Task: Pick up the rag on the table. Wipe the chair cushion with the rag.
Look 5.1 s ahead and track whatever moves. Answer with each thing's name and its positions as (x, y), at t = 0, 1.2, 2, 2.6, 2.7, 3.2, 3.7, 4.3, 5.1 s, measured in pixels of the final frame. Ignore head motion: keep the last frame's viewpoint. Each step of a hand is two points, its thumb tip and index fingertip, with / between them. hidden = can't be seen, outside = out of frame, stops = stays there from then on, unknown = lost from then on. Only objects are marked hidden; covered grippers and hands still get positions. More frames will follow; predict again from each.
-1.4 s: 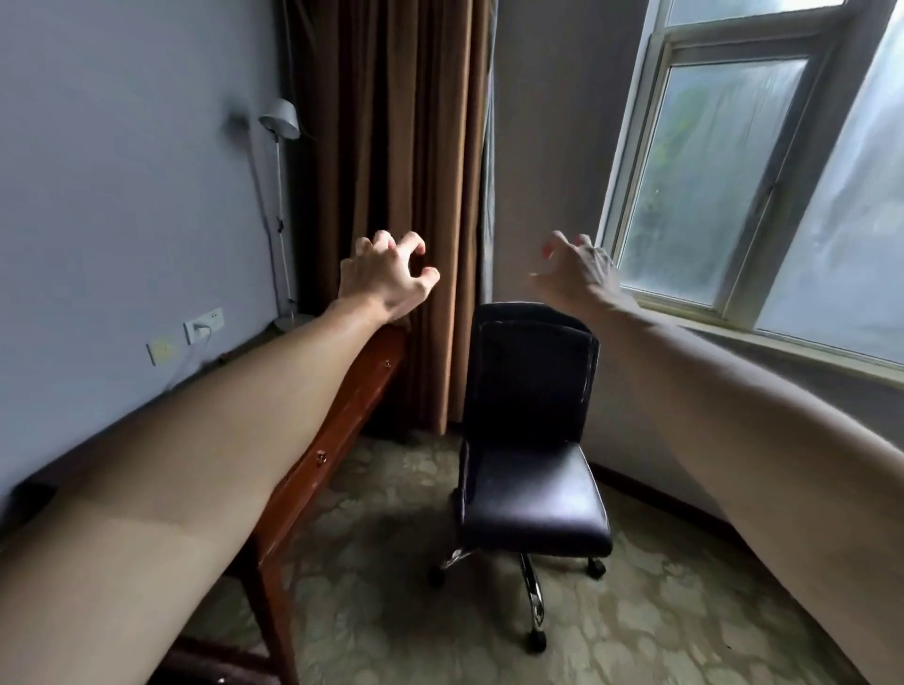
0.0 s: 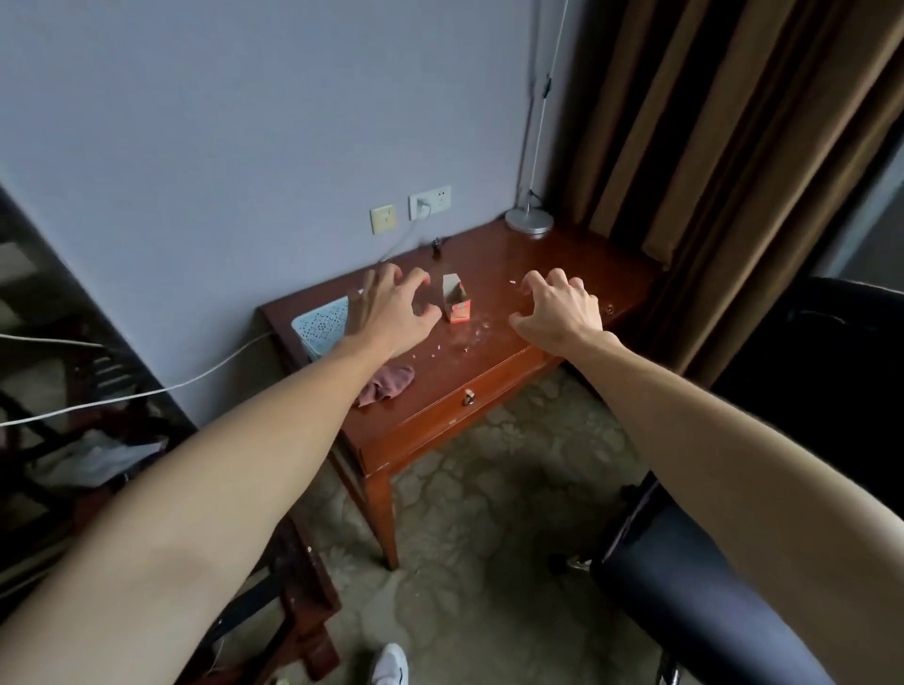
pink rag: (386, 383) (384, 378) (398, 384) (407, 395) (411, 391) (423, 362) (478, 366) (654, 454) (870, 519)
left hand: (432, 306)/(423, 285) (379, 388)/(370, 373) (399, 380)/(376, 365) (408, 383)/(393, 371) (410, 377)/(396, 368) (420, 350)/(412, 349) (475, 350)/(474, 348) (661, 421)/(653, 427) (896, 486)/(890, 489)
right hand: (510, 317)/(526, 288) (403, 384)/(404, 364) (411, 381)/(411, 370) (418, 378)/(423, 377) (421, 374)/(425, 374) (436, 349)/(437, 345) (495, 359)/(492, 347) (694, 437)/(694, 439) outside

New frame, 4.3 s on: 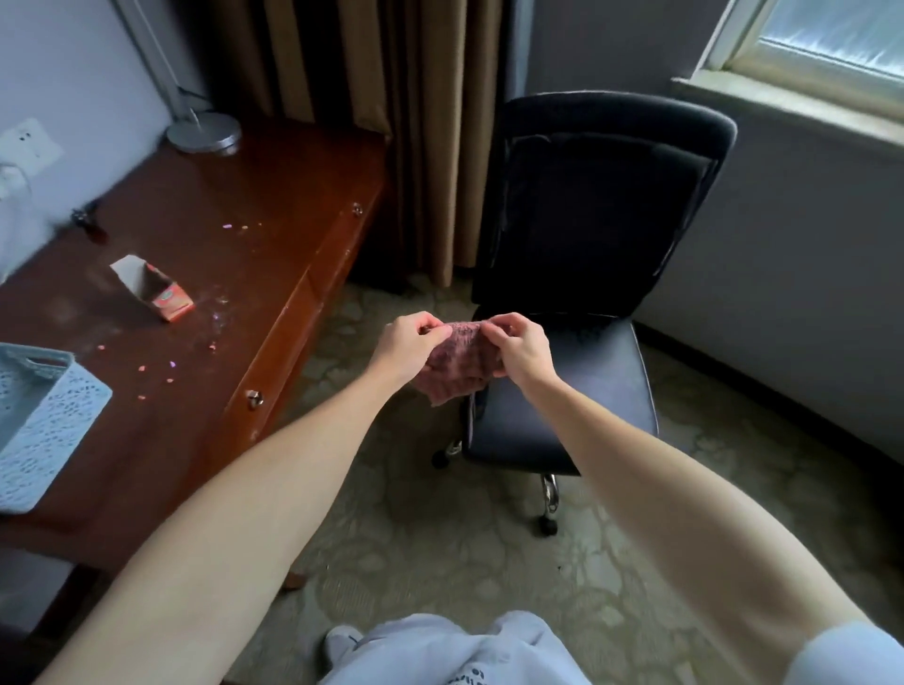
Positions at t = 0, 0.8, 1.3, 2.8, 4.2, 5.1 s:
pink rag: (459, 360) (626, 300) (702, 300) (701, 318) (633, 383) (628, 391)
left hand: (448, 327)/(445, 337) (627, 271)/(624, 276) (707, 274)/(701, 278) (687, 294)/(683, 303) (629, 371)/(620, 376) (616, 403)/(599, 394)
right hand: (483, 324)/(484, 324) (655, 285)/(653, 284) (727, 287)/(731, 281) (709, 297)/(711, 295) (634, 357)/(628, 356) (627, 395)/(611, 382)

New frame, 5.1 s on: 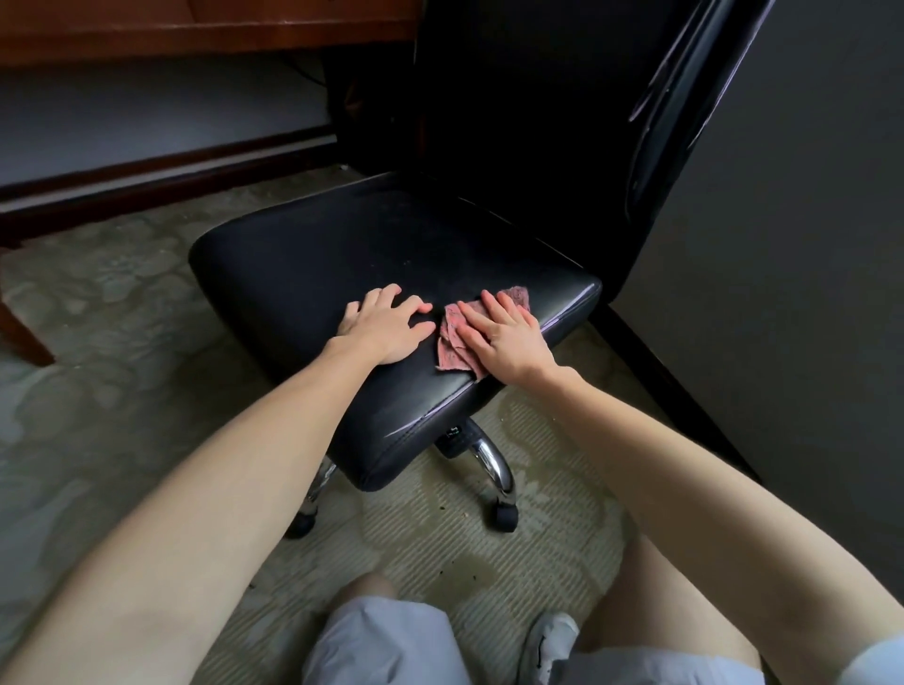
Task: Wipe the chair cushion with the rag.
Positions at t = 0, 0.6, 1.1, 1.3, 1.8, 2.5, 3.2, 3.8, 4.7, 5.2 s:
pink rag: (477, 332) (530, 331) (531, 328) (547, 313) (537, 318) (525, 317) (541, 309) (484, 339) (488, 337) (411, 407)
left hand: (429, 321)/(425, 304) (423, 340)/(405, 303) (440, 346)/(437, 300) (445, 345)/(440, 303) (426, 349)/(425, 305) (438, 349)/(434, 305) (440, 350)/(435, 305) (430, 349)/(426, 304) (403, 374)/(407, 328) (409, 362)/(414, 329)
right hand: (463, 326)/(460, 300) (518, 326)/(526, 300) (536, 319)/(554, 294) (546, 307)/(558, 283) (540, 310)/(546, 286) (528, 302)/(516, 286) (536, 300)/(532, 283) (481, 337)/(475, 316) (484, 325)/(481, 305) (389, 416)/(406, 376)

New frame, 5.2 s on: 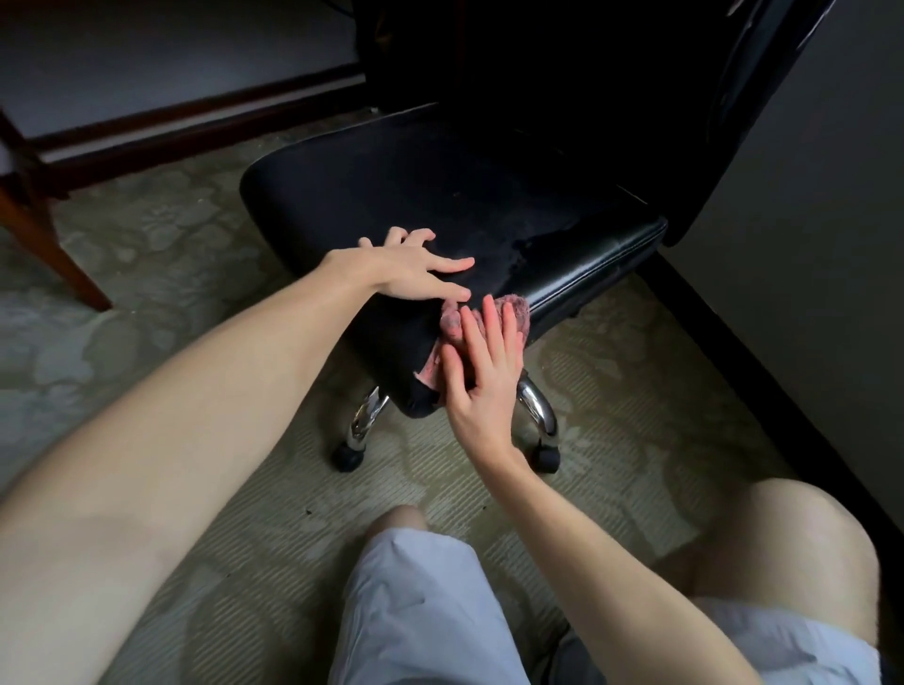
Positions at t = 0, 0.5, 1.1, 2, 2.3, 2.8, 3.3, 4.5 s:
pink rag: (472, 336) (438, 361) (498, 311) (595, 262) (630, 238) (639, 235) (577, 269) (449, 339)
left hand: (467, 293)/(469, 261) (465, 300)/(466, 264) (459, 261)/(462, 240) (512, 268)/(517, 228) (521, 267)/(524, 229) (521, 269)/(525, 230) (524, 262)/(521, 224) (436, 268)/(431, 234)
right hand: (449, 344)/(466, 305) (423, 373)/(423, 339) (487, 314)/(491, 281) (592, 257)/(591, 231) (619, 239)/(621, 217) (638, 230)/(639, 214) (573, 265)/(572, 236) (434, 347)/(422, 322)

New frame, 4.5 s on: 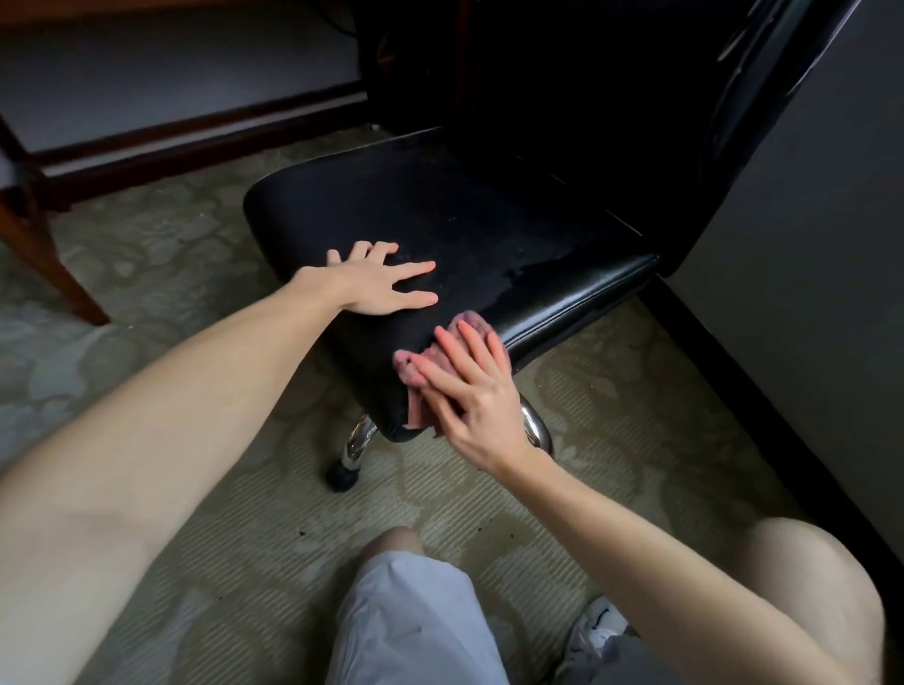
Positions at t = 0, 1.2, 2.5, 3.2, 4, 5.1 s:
pink rag: (444, 367) (559, 290) (606, 252) (591, 223) (624, 222) (594, 200)
left hand: (432, 295)/(427, 261) (454, 299)/(448, 264) (471, 288)/(478, 232) (526, 212)/(534, 182) (523, 209)/(527, 177) (493, 188)/(498, 157)
right hand: (429, 376)/(417, 350) (556, 287)/(550, 260) (607, 241)/(602, 223) (590, 212)/(599, 202) (623, 211)/(626, 207) (589, 183)/(588, 193)

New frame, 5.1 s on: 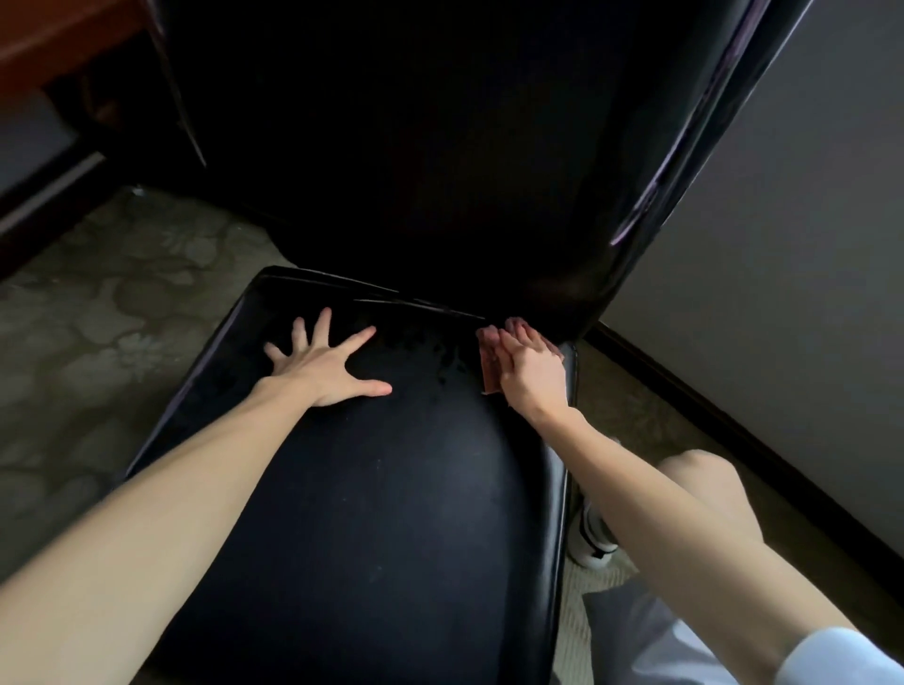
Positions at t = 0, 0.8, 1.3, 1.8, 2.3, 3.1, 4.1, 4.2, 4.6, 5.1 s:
pink rag: (507, 353) (455, 338) (410, 327) (384, 319) (484, 339) (404, 327) (313, 306) (327, 308) (261, 293) (408, 324)
left hand: (392, 387)/(371, 323) (354, 389)/(324, 325) (355, 390)/(326, 327) (357, 390)/(326, 328) (357, 390)/(330, 327) (359, 392)/(330, 328) (305, 398)/(263, 331) (306, 397)/(264, 330) (308, 396)/(270, 333) (311, 392)/(274, 322)
right hand: (496, 342)/(494, 338) (440, 338)/(443, 318) (408, 321)/(398, 300) (377, 311)/(366, 293) (475, 336)/(470, 327) (394, 321)/(387, 307) (316, 304)/(309, 274) (326, 304)/(319, 276) (262, 290)/(245, 271) (419, 321)/(403, 306)

